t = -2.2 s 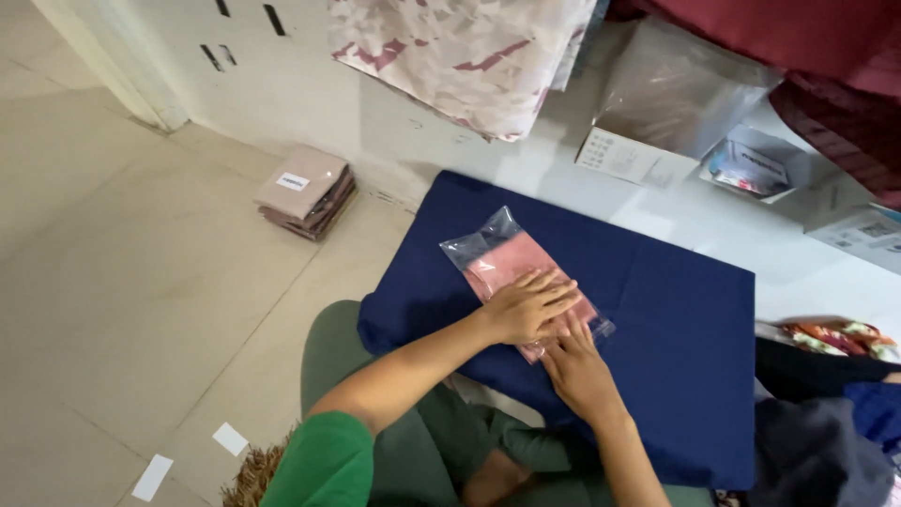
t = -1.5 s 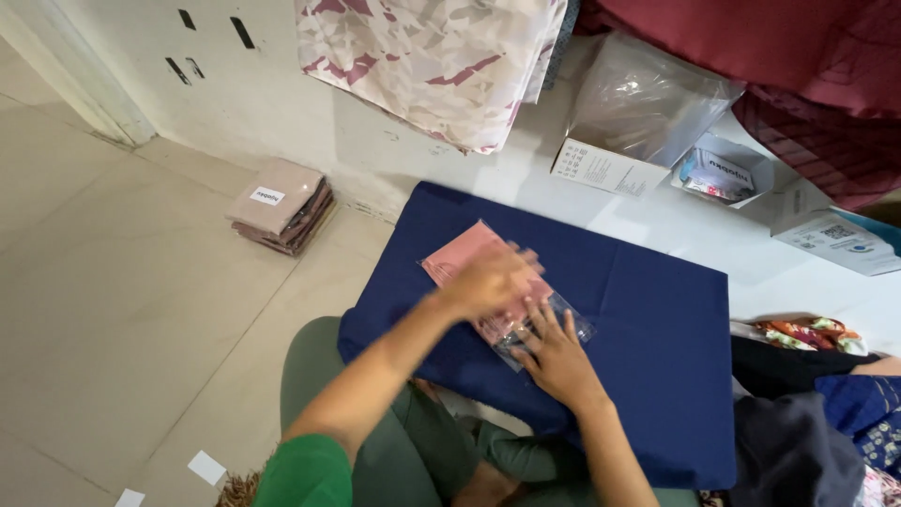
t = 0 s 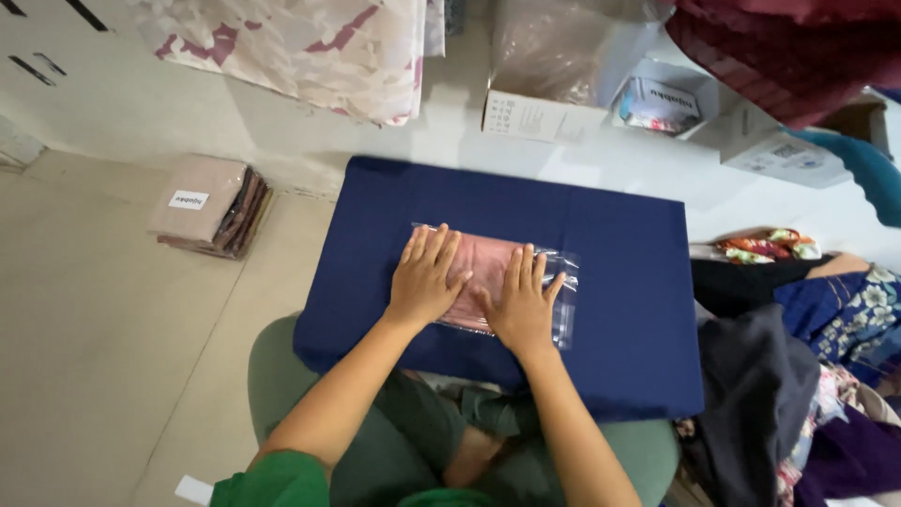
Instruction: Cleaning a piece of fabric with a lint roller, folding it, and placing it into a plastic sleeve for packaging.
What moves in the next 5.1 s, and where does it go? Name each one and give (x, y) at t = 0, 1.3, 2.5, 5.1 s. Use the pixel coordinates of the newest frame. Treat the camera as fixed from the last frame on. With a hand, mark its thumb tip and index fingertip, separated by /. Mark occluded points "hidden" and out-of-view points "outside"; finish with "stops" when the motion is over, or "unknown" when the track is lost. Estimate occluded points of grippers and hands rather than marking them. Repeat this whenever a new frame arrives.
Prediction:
folded pink fabric in clear plastic sleeve: (479, 282) (454, 286) (472, 273) (487, 290)
left hand: (469, 275)/(457, 233) (536, 369)/(537, 349) (463, 269)/(456, 231) (471, 278)/(462, 240)
right hand: (479, 294)/(519, 252) (588, 314)/(593, 297) (473, 266)/(507, 234) (618, 217)/(615, 217)

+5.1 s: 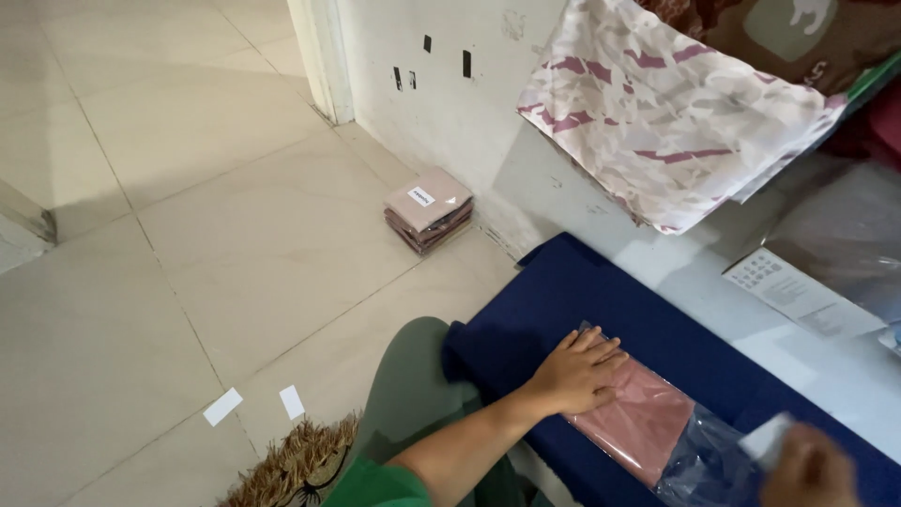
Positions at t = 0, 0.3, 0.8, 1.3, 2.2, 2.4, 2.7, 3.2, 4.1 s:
white hijabku label card: (767, 439) (769, 494) (760, 477) (761, 477) (716, 452) (694, 441) (704, 445) (702, 451) (694, 433)
left hand: (620, 392)/(626, 354) (618, 396)/(624, 357) (620, 395)/(623, 354) (620, 395)/(624, 354) (620, 397)/(626, 357) (617, 394)/(630, 361) (616, 397)/(627, 359) (628, 393)/(640, 358) (664, 450)/(666, 424)
right hand: (809, 434)/(802, 432) (770, 477)/(776, 471) (767, 481)/(767, 471) (744, 482)/(801, 491) (713, 462)/(742, 461) (696, 458)/(719, 451) (708, 454)/(732, 452) (700, 465)/(718, 456) (683, 436)/(687, 437)

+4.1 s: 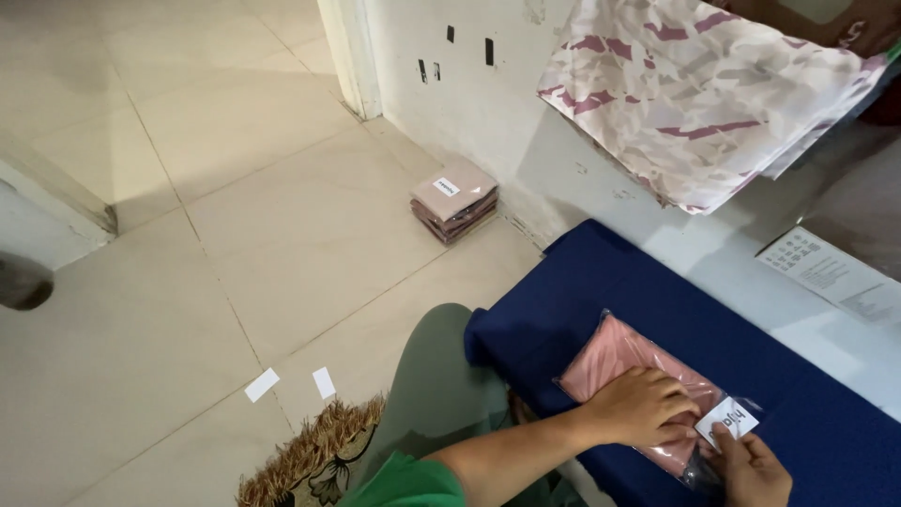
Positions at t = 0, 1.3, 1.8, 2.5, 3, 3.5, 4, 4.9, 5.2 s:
white hijabku label card: (726, 422) (727, 432) (706, 429) (685, 423) (680, 410) (665, 403) (641, 392) stops
left hand: (691, 436)/(695, 411) (692, 419)/(692, 414) (700, 416)/(698, 413) (698, 415)/(694, 412) (672, 387)/(678, 371) (640, 412)/(659, 367) stops
right hand: (714, 424)/(718, 426) (717, 430)/(712, 427) (696, 431)/(701, 450) (673, 431)/(676, 433) (700, 431)/(693, 425) (688, 422)/(675, 414) (658, 401)/(655, 399) (720, 485)/(749, 472) (740, 483)/(794, 468)

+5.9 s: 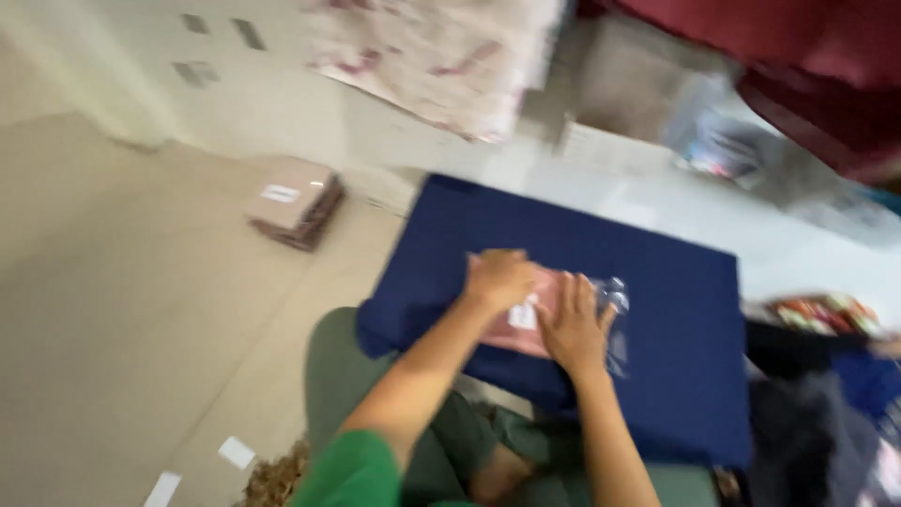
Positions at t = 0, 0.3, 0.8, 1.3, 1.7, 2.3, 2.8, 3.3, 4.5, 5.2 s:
folded pink fabric in clear plastic sleeve: (528, 307) (536, 312) (616, 236) (544, 291) (547, 292) (550, 287) stops
white hijabku label card: (524, 311) (529, 316) (578, 242) hidden hidden hidden hidden hidden hidden hidden
left hand: (538, 289)/(536, 276) (593, 295)/(583, 284) (585, 219)/(583, 211) (496, 348)/(495, 343) (493, 336)/(494, 333) (501, 311)/(492, 315) (505, 306)/(491, 298) (553, 290)/(553, 258) (565, 276)/(562, 245) (571, 282)/(563, 245)
right hand: (535, 310)/(566, 277) (597, 333)/(615, 312) (631, 263)/(651, 252) (568, 365)/(567, 344) (577, 367)/(575, 362) (584, 332)/(583, 338) (586, 334)/(585, 345) (583, 334)/(595, 331) (558, 263)/(571, 244) (558, 263)/(570, 245)

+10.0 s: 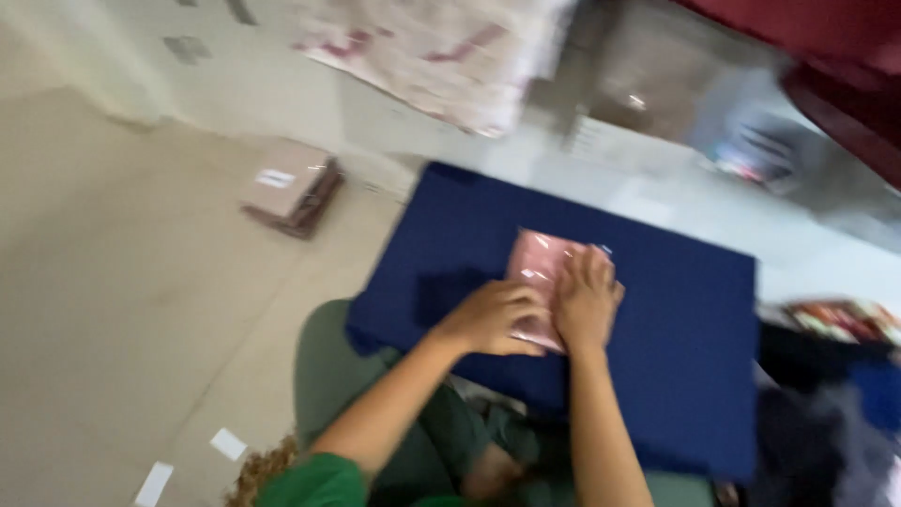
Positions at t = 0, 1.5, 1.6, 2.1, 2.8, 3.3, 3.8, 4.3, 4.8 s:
folded pink fabric in clear plastic sleeve: (555, 292) (550, 308) (550, 309) (548, 305) (550, 314) (542, 330) (477, 302) (274, 156) (277, 172)
white hijabku label card: hidden hidden hidden hidden hidden (544, 317) (472, 296) (273, 152) (275, 170)
left hand: (535, 347)/(542, 321) (554, 292)/(553, 258) (551, 294)/(550, 259) (554, 292)/(550, 258) (550, 292)/(549, 264) (553, 293)/(540, 275) (452, 271)/(457, 262) (248, 165)/(245, 160) (253, 178)/(254, 185)
right hand: (564, 276)/(575, 249) (560, 294)/(572, 263) (557, 292)/(568, 263) (557, 289)/(567, 262) (558, 296)/(566, 271) (598, 298)/(602, 276) (648, 309)/(633, 292) (650, 318)/(641, 300) (672, 329)/(662, 311)

